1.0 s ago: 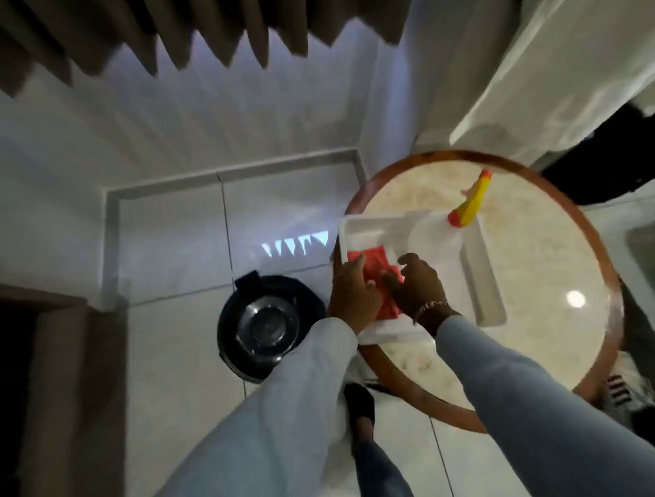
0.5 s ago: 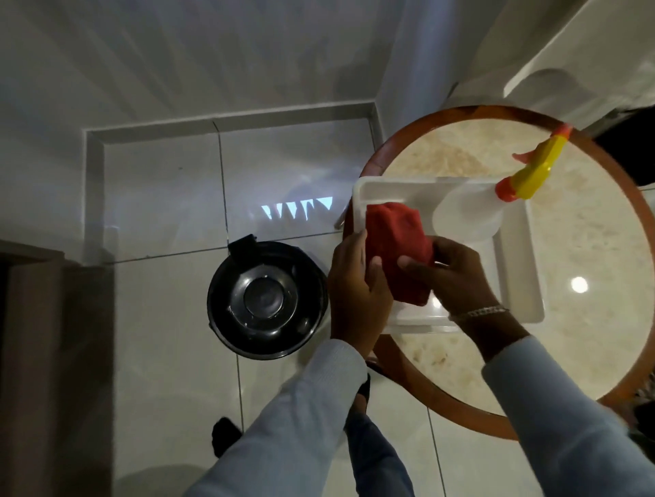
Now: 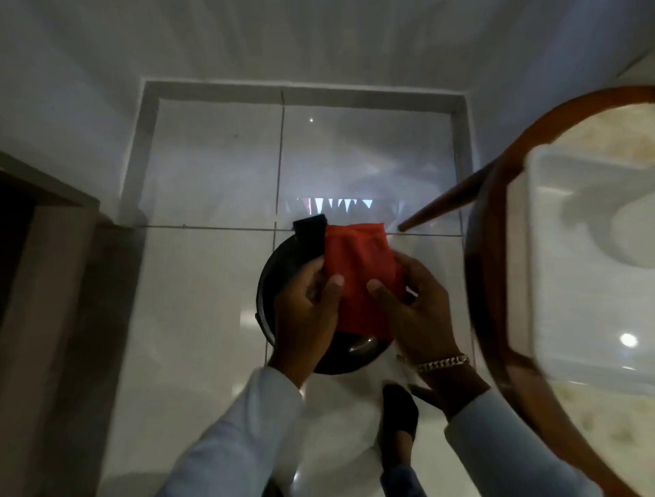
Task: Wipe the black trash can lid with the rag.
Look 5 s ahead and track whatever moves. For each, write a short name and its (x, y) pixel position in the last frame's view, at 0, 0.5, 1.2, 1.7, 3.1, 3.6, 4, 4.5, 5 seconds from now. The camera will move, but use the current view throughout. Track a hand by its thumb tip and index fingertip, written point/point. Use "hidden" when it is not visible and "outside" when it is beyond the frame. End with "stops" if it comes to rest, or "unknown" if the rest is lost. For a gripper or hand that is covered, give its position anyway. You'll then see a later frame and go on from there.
red rag: (361, 278) (345, 285) (290, 293) (295, 303) (332, 299) (320, 312) (291, 314) (295, 321) (351, 355)
left hand: (342, 273)/(335, 254) (298, 345)/(276, 266) (289, 348)/(280, 272) (288, 350)/(273, 269) (323, 243)/(335, 223) (329, 253)/(340, 234) (330, 254)/(343, 235) stops
right hand: (369, 281)/(383, 254) (329, 299)/(339, 267) (273, 313)/(278, 289) (286, 326)/(282, 303) (314, 314)/(318, 288) (300, 321)/(302, 298) (259, 323)/(259, 298) (277, 365)/(267, 333) (351, 379)/(338, 344)

